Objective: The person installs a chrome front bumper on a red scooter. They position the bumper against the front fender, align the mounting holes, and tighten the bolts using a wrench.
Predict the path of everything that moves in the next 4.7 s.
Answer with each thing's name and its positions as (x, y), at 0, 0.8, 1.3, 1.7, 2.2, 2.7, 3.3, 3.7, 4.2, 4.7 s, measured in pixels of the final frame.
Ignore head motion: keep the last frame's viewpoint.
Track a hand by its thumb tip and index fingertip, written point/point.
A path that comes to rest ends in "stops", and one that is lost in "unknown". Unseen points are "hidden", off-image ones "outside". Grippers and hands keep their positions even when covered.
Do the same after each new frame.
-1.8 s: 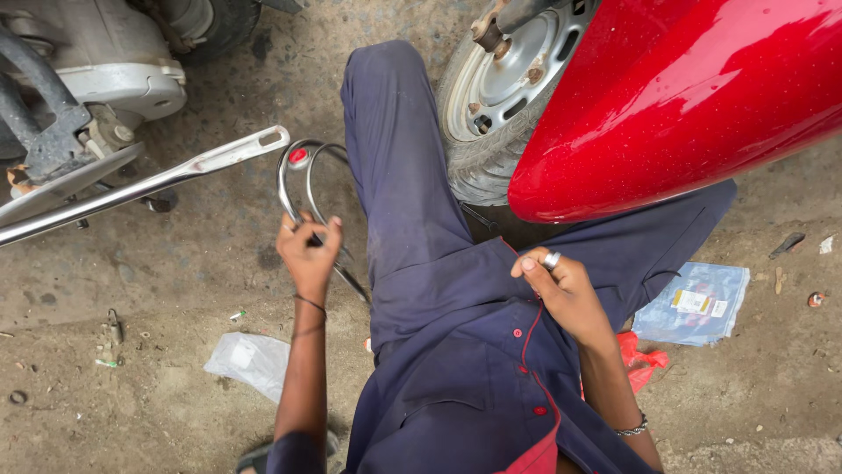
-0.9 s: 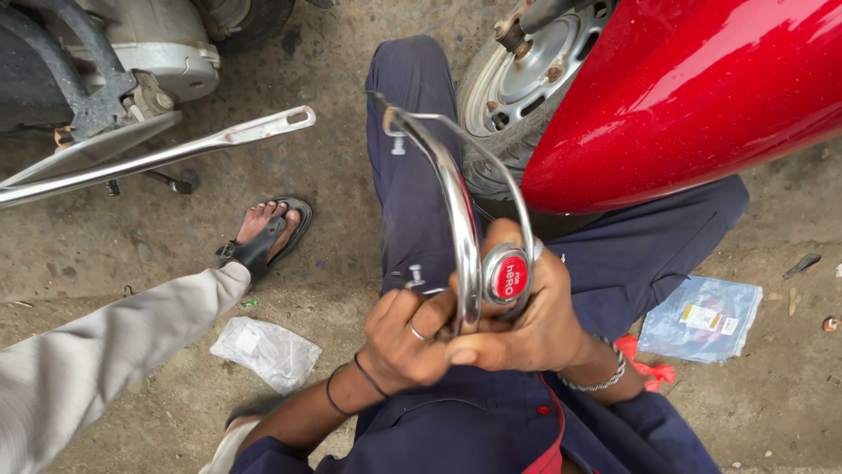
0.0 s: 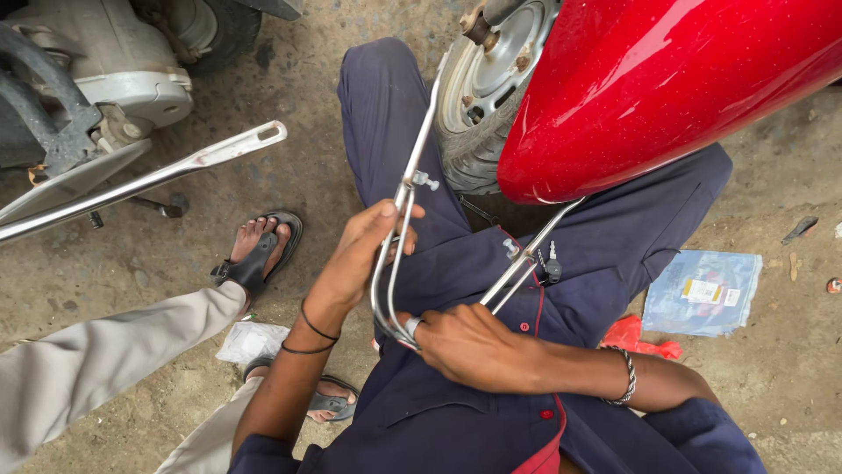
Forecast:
chrome tubular bumper guard: (395, 323) (478, 250) (503, 231) (521, 223) (539, 217) (540, 214) (549, 225) (553, 222) (546, 222) (541, 230)
left hand: (391, 209)/(421, 217) (475, 134)/(484, 159) (501, 140)/(516, 148) (511, 122)/(522, 140) (529, 111)/(538, 124) (528, 109)/(539, 108) (543, 115)/(553, 132) (562, 49)/(582, 65) (601, 9)/(583, 42) outside
right hand: (427, 346)/(404, 318) (505, 259)/(502, 256) (534, 244)/(532, 242) (532, 237)/(547, 236) (545, 237)/(560, 226) (666, 150)/(647, 162) (706, 145)/(665, 108) (718, 129)/(683, 93) (708, 119)/(671, 86) (694, 132)/(661, 103)

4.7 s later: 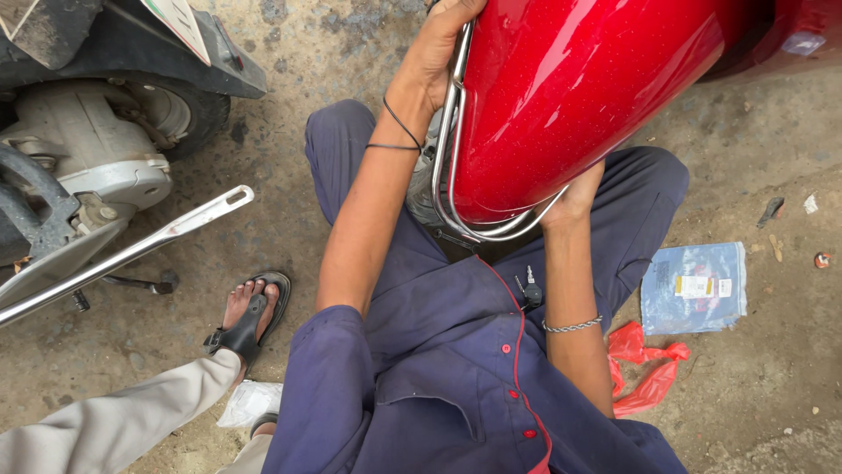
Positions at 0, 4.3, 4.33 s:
right hand: (591, 124)/(558, 105) (624, 129)/(589, 103) (624, 128)/(589, 103)

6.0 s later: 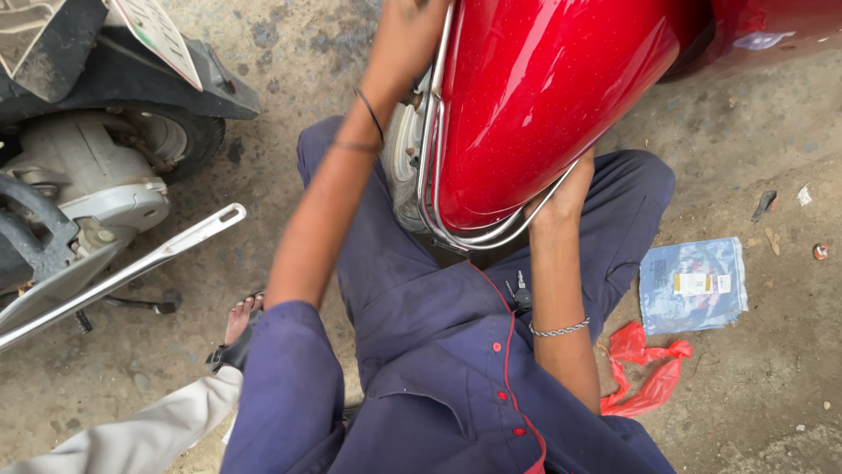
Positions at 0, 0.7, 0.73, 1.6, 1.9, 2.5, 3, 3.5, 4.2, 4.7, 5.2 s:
chrome tubular bumper guard: (466, 244) (458, 232) (458, 233) (458, 245) (458, 239) (456, 241) (455, 240) (459, 240) (467, 238) (463, 235) (440, 211)
red scooter front fender with wheel: (533, 86) (533, 86) (533, 86) (533, 86) (533, 86) (533, 86) (533, 86) (533, 86) (533, 86) (533, 86) (519, 53)
left hand: outside outside outside (431, 35)/(461, 46) (439, 29)/(463, 34) (433, 48)/(460, 61) (440, 48)/(467, 59) (443, 36)/(472, 45) (448, 37)/(479, 42) (410, 194)/(439, 214) (391, 185)/(431, 178)
right hand: (590, 125)/(561, 104) (583, 113)/(552, 93) (582, 114)/(552, 94) (585, 127)/(556, 104) (579, 120)/(552, 99) (567, 129)/(541, 106) (571, 131)/(548, 109) (579, 127)/(551, 105) (590, 124)/(559, 102) (589, 120)/(562, 97) (571, 107)/(544, 83)

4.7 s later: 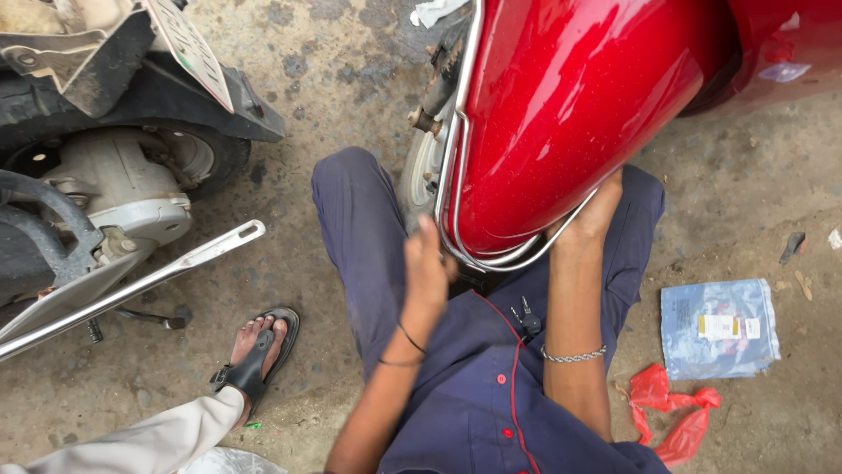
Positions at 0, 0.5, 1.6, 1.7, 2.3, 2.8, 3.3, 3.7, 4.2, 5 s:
chrome tubular bumper guard: (479, 265) (455, 237) (317, 85) (312, 79) (326, 92) (326, 88) (338, 121) (350, 143) (324, 113) (321, 138)
red scooter front fender with wheel: (563, 99) (549, 73) (482, 3) outside (501, 53) stops
left hand: (424, 217)/(454, 240) (403, 206)/(448, 201) (292, 20)/(316, 16) (285, 15)/(310, 12) (293, 33)/(318, 34) (298, 67)/(338, 42) (363, 107)/(406, 104) (396, 125)/(441, 124) (401, 105)/(437, 116) (430, 131)/(430, 153)
right hand: (622, 146)/(593, 121) (603, 131)/(573, 105) (479, 78)/(452, 101) (476, 73)/(451, 97) (487, 96)/(465, 106) (485, 113)/(470, 107) (508, 121)/(506, 140) (525, 132)/(520, 146) (506, 119)/(504, 129) (585, 133)/(559, 169)

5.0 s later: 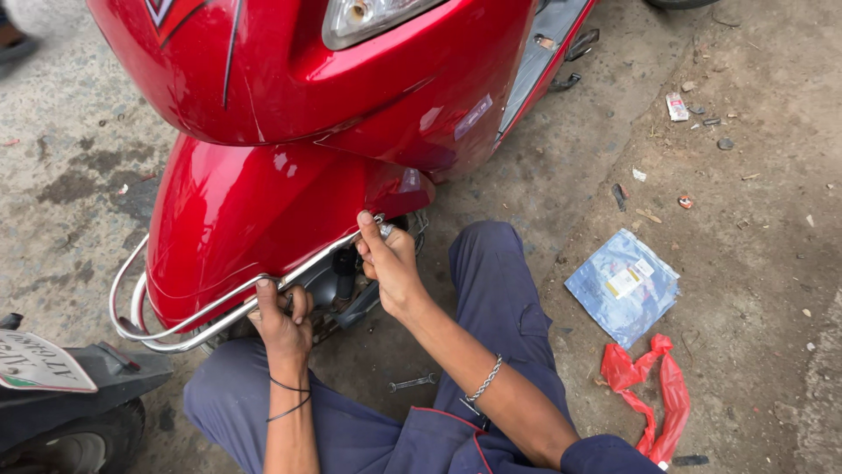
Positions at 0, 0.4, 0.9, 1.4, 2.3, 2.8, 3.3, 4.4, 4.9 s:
chrome tubular bumper guard: (155, 341) (172, 340) (167, 340) (194, 326) (219, 303) (203, 304) (211, 296) (198, 296) (150, 315)
left hand: (263, 278)/(277, 293) (271, 276)/(290, 286) (261, 276)/(290, 276) (280, 273)/(312, 267) (291, 258)/(317, 253) (290, 260)/(311, 265) (291, 257)/(315, 258) (263, 262)/(290, 260) (155, 301)/(197, 303)
right hand: (364, 214)/(368, 246) (372, 215)/(369, 240) (372, 211)/(372, 243) (378, 224)/(380, 249) (392, 236)/(381, 239) (419, 240)/(409, 238) (422, 225)/(416, 225) (348, 236)/(362, 255) (297, 241)/(308, 257)

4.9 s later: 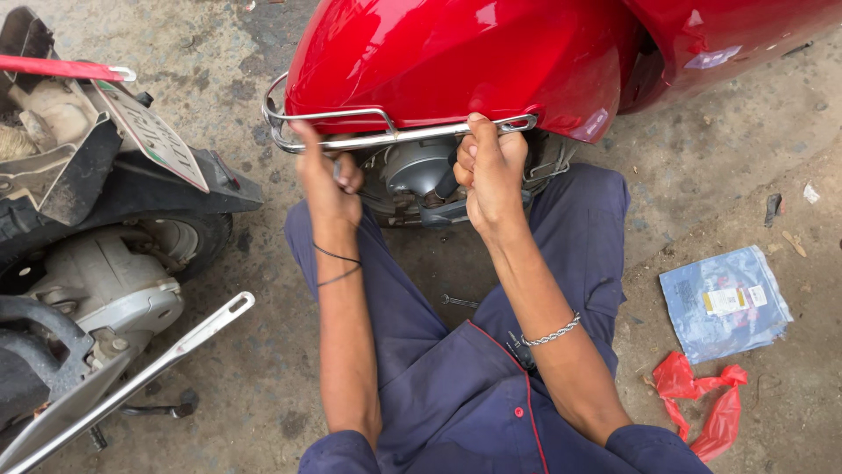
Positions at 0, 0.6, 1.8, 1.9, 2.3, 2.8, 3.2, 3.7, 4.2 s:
chrome tubular bumper guard: (289, 137) (274, 134) (297, 159) (296, 166) (323, 210) stops
left hand: (294, 124)/(329, 145) (394, 123)/(397, 148) (263, 133)/(299, 130) (264, 142)/(291, 138) (281, 196)/(302, 186) (437, 241)/(439, 237) (265, 119)/(284, 128) (330, 63)/(356, 89) (338, 60)/(357, 84)
right hand: (473, 114)/(479, 138) (465, 114)/(470, 136) (489, 123)/(496, 146) (491, 129)/(500, 151) (526, 128)/(527, 146) (527, 123)/(529, 142) (534, 122)/(534, 140) (491, 152)/(490, 157) (520, 140)/(500, 162)

